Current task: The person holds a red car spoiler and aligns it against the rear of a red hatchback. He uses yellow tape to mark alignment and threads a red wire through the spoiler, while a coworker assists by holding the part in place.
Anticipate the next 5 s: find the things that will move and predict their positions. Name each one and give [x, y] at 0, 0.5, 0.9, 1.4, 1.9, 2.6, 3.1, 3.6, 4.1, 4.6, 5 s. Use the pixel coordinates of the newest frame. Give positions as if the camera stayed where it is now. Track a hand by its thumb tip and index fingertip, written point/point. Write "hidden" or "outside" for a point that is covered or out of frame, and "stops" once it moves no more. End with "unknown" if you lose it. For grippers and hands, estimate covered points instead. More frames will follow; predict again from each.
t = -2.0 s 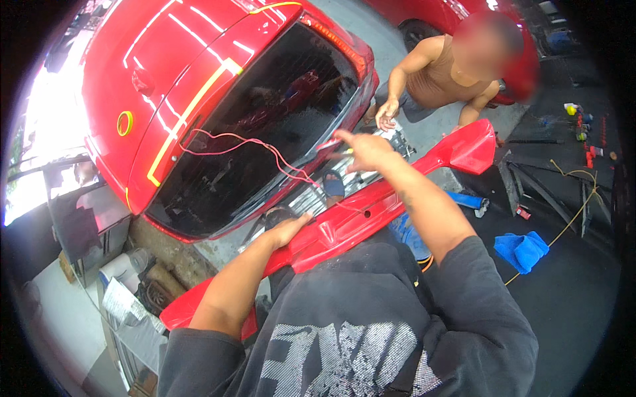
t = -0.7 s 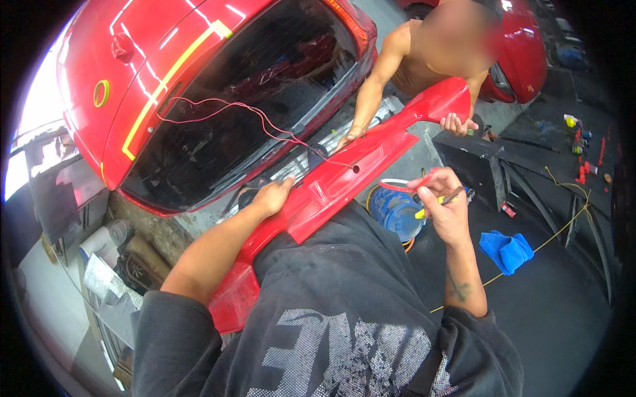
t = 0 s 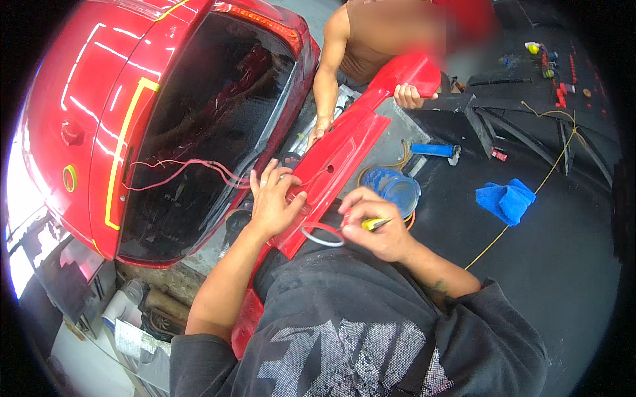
red and white tape roll: [323, 234] [344, 177] [319, 193] [307, 202] [304, 206] [297, 198] [298, 202] [294, 209] [294, 207] stops
yellow utility knife: [376, 224] [387, 204] [359, 192] [362, 163] [358, 155] [356, 148] [362, 148] [357, 150] [355, 148] [352, 154] [356, 154]
left hand: [300, 197]/[297, 180] [306, 201]/[305, 182] [310, 215]/[305, 207] [306, 225]/[304, 216] [306, 224]/[301, 222] [298, 214]/[299, 208] [298, 219]/[297, 213] [294, 230]/[295, 226] [294, 227]/[295, 224] [291, 217]/[298, 217] [279, 215]/[289, 214]
right hand: [344, 230]/[349, 228] [366, 190]/[366, 191] [343, 175]/[344, 176] [344, 157]/[349, 155] [337, 157]/[345, 153] [339, 154]/[346, 149] [343, 157]/[344, 150] [345, 155]/[347, 152] [348, 157]/[350, 153] [350, 165]/[348, 159] [346, 160]/[348, 156]

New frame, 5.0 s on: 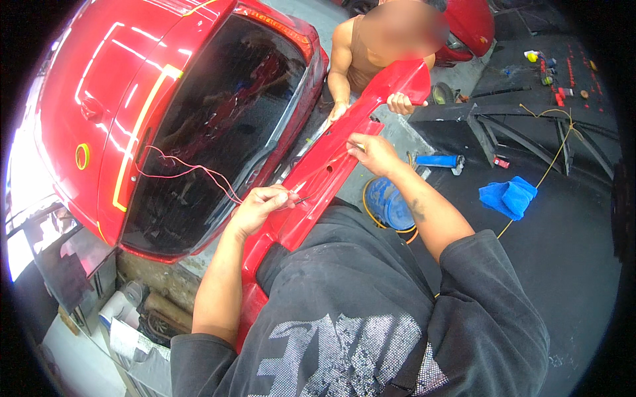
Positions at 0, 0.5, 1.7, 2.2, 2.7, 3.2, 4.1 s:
yellow utility knife: [359, 147] [370, 144] [363, 142] [360, 141] [360, 141] [360, 127] [358, 139]
left hand: [285, 196]/[295, 198] [284, 197]/[290, 200] [302, 211]/[303, 204] [301, 212]/[301, 206] [300, 211]/[301, 206] [300, 210]/[300, 208] [300, 211]/[286, 220]
right hand: [350, 152]/[352, 150] [353, 147]/[353, 147] [351, 142]/[354, 139] [351, 141]/[353, 140] [350, 141]/[354, 140] [348, 140]/[355, 136] [341, 149]/[351, 140]

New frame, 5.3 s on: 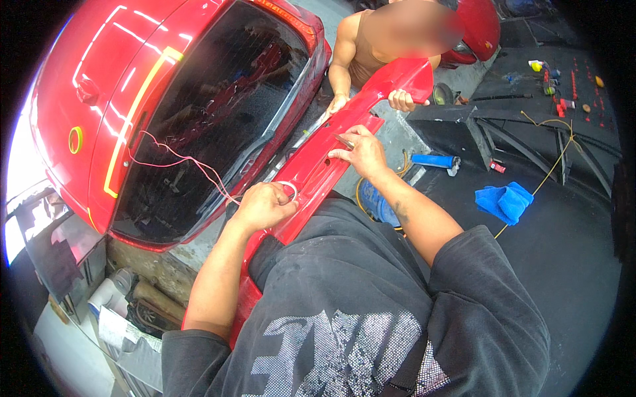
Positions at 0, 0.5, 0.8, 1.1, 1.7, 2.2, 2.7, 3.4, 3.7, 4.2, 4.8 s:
yellow utility knife: [347, 143] [340, 142] [334, 145] [331, 147] [320, 157] [310, 160] [325, 139] [355, 167] [319, 197] [315, 193] [309, 186]
right hand: [332, 156]/[341, 137] [329, 159]/[335, 143] [323, 163]/[335, 148] [321, 167]/[332, 151] [314, 180]/[320, 158] [309, 188]/[315, 163] [327, 165]/[332, 144] [349, 169]/[348, 154] [324, 200]/[325, 192] [322, 198]/[326, 192] [319, 194]/[324, 192]

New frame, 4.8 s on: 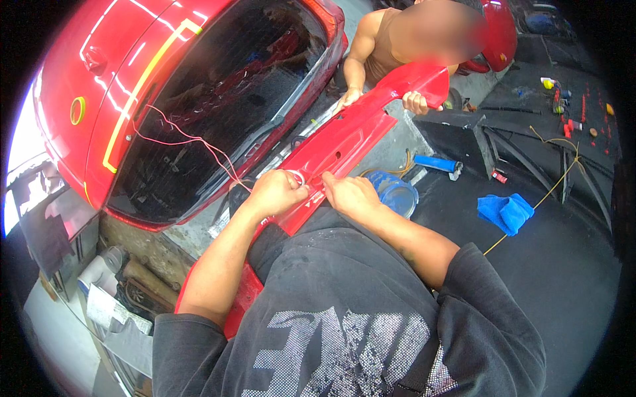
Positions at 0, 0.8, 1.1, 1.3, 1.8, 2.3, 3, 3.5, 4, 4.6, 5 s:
red car spoiler: [318, 169] [317, 167] [313, 171] [299, 181] [300, 188] [308, 182] [301, 189] [304, 178] [288, 170] [283, 173] [276, 174]
red and white tape roll: [294, 179] [290, 178] [294, 176] [289, 172] [313, 110] [153, 36] [98, 28] stops
yellow utility knife: [320, 177] [316, 177] [326, 153] [331, 140] [347, 102] [204, 31] [303, 127] [381, 149] [364, 198] [387, 245] [416, 218]
left hand: [305, 191]/[284, 198] [298, 187]/[277, 196] [293, 170]/[284, 191] [297, 181]/[285, 196] [263, 168]/[253, 173] [274, 180]/[265, 188] [273, 180]/[262, 187] [265, 174]/[256, 179] [253, 179]/[257, 203] [245, 185]/[253, 209] [236, 186]/[245, 208]
right hand: [330, 186]/[335, 185] [332, 187]/[332, 182] [329, 181]/[331, 158] [305, 181]/[296, 166] [323, 107]/[322, 96] [153, 37]/[166, 36] [290, 110]/[282, 114] [392, 144]/[383, 147] [372, 193]/[365, 196] [389, 239]/[392, 235] [374, 242]/[379, 241]

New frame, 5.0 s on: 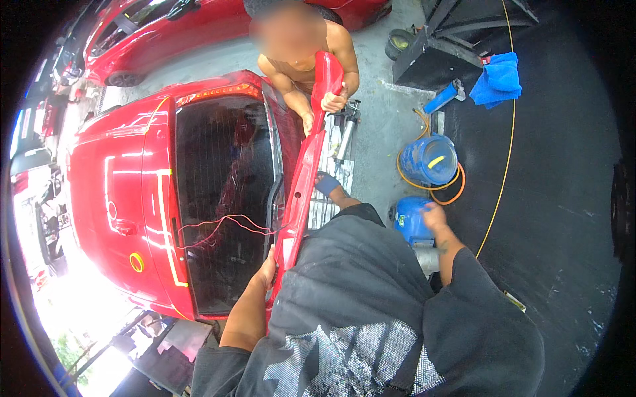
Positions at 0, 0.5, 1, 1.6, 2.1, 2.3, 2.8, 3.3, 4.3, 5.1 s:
red car spoiler: [293, 216] [294, 220] [300, 223] [300, 229] [302, 235] [300, 239] [287, 248] [257, 268] [267, 275] [281, 246]
red wire: [231, 217] [231, 217] [231, 217] [231, 217] [231, 217] [231, 217] [231, 217] [231, 217] [231, 217] [215, 231]
left hand: [268, 245]/[289, 255] [273, 248]/[294, 258] [268, 248]/[279, 254] [269, 254]/[275, 260] [278, 258]/[291, 261] [278, 257]/[292, 258] [268, 264]/[285, 261] [250, 275]/[267, 272] [253, 294]/[261, 287] [206, 246]/[205, 239]
right hand: [415, 211]/[421, 206] [400, 208]/[406, 203] [325, 181]/[328, 183] [305, 193]/[303, 195] [302, 205]/[300, 205] [294, 216]/[293, 214] [279, 232]/[279, 228] [237, 258]/[239, 237] [278, 204]/[257, 209] [274, 171]/[254, 182]

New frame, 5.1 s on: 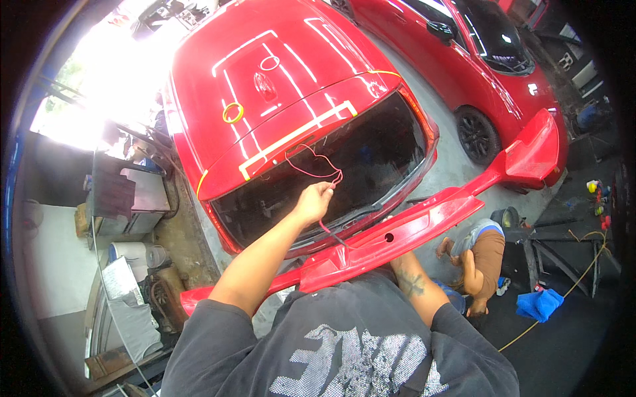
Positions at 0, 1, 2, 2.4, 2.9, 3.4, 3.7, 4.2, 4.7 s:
red car spoiler: [364, 252] [351, 237] [348, 233] [345, 235] [344, 229] [344, 232] [358, 236] [362, 240] [361, 241]
red wire: [326, 187] [292, 173] [301, 170] [318, 166] [306, 176] [313, 174] [322, 167] [324, 166] [326, 172]
left hand: [335, 192]/[334, 186] [289, 152]/[290, 147] [296, 156]/[298, 149] [315, 142]/[317, 126] [302, 148]/[307, 143] [299, 142]/[295, 132] [307, 141]/[308, 137] [303, 153]/[301, 152] [324, 166]/[320, 170]
right hand: [422, 214]/[401, 204] [407, 200]/[388, 191] [406, 201]/[388, 191] [401, 202]/[379, 194] [403, 200]/[380, 192] [397, 198]/[376, 192] [396, 200]/[377, 195] [400, 204]/[381, 199] [400, 206]/[382, 200]

